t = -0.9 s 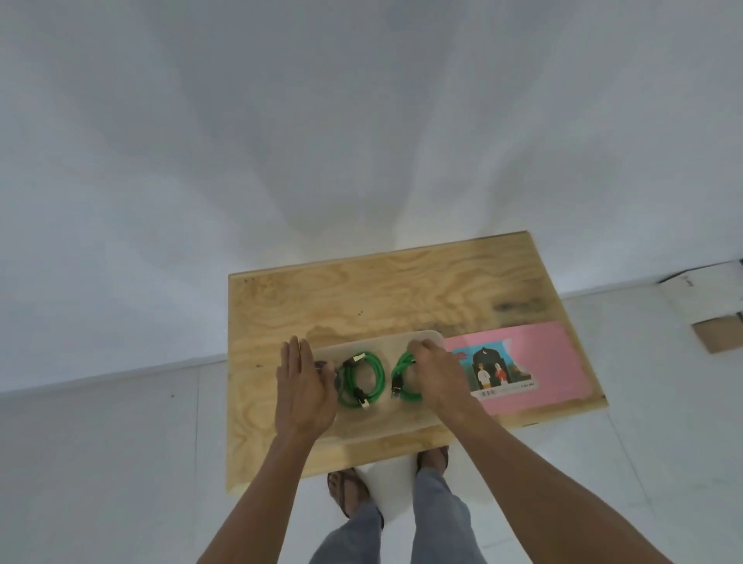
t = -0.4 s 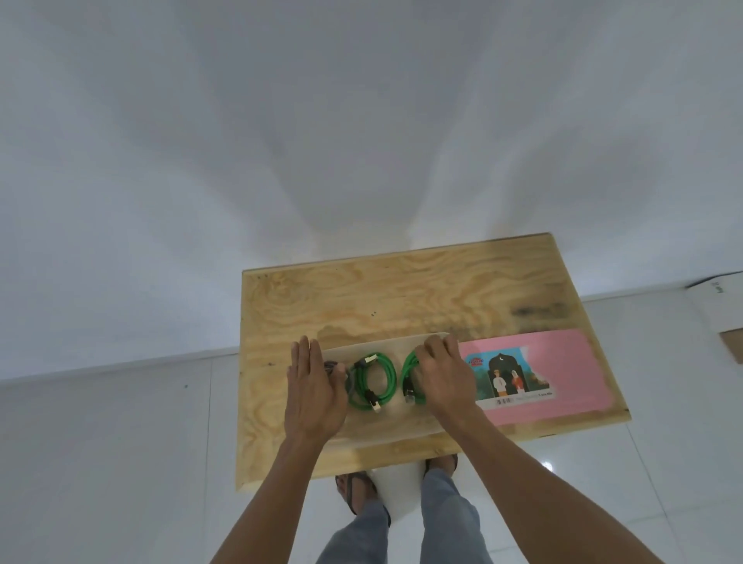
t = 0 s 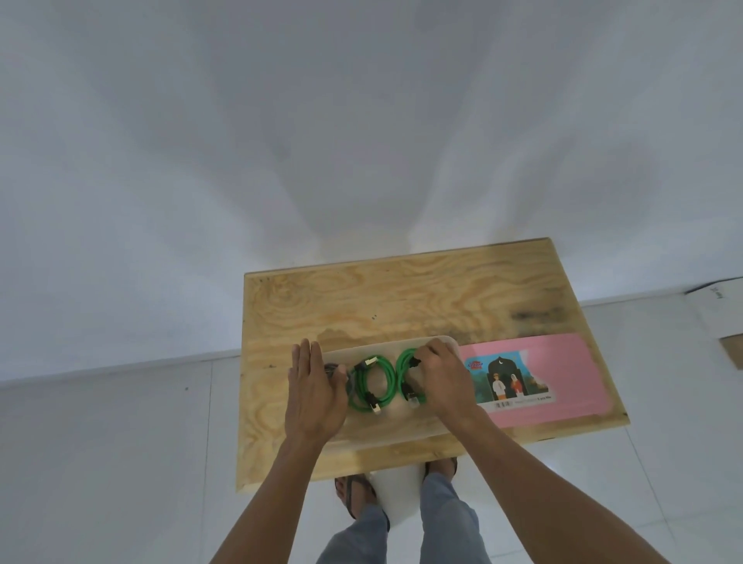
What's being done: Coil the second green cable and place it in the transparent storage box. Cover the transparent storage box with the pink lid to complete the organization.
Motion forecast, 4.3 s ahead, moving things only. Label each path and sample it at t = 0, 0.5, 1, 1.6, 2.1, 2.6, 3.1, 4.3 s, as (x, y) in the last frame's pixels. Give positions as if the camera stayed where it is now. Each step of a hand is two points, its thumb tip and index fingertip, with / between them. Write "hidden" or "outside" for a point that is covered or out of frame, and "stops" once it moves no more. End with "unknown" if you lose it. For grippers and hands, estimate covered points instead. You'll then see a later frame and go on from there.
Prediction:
pink lid with picture label: (535, 379) (535, 379) (535, 379) (554, 379) (544, 373) (567, 353) (404, 382) (384, 393)
left hand: (336, 365)/(309, 341) (340, 340)/(316, 317) (442, 301)/(410, 279) (528, 368)/(489, 349) (538, 382)/(476, 355) (561, 353)/(494, 319) (392, 392)/(323, 363) (365, 425)/(313, 380)
right hand: (433, 374)/(420, 360) (439, 324)/(443, 317) (559, 293)/(562, 282) (603, 361)/(600, 340) (597, 384)/(600, 352) (601, 362)/(619, 333) (448, 390)/(473, 347) (424, 407)/(452, 363)

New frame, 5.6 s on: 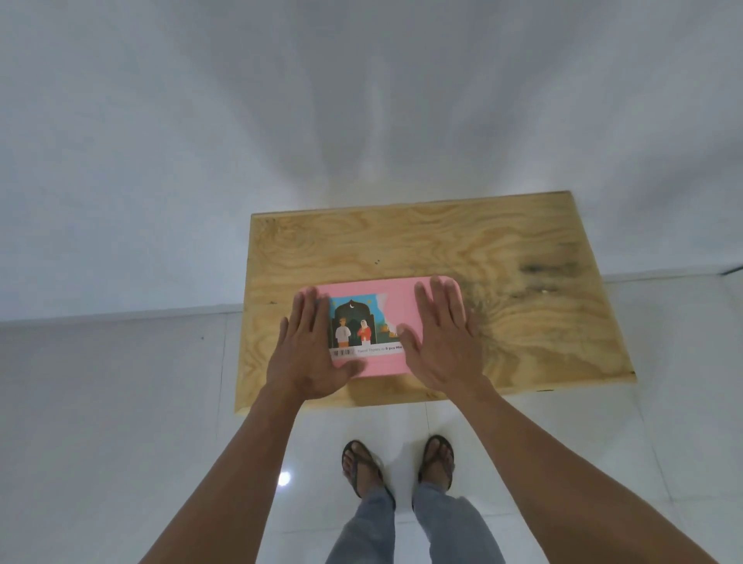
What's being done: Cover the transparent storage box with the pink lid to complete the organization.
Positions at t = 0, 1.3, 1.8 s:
pink lid with picture label: (381, 327) (375, 239) (378, 214)
transparent storage box: hidden (376, 276) (378, 254)
left hand: (365, 360)/(318, 291) (361, 271)/(313, 233) (366, 243)/(319, 205)
right hand: (406, 325)/(425, 284) (398, 267)/(433, 230) (397, 237)/(434, 203)

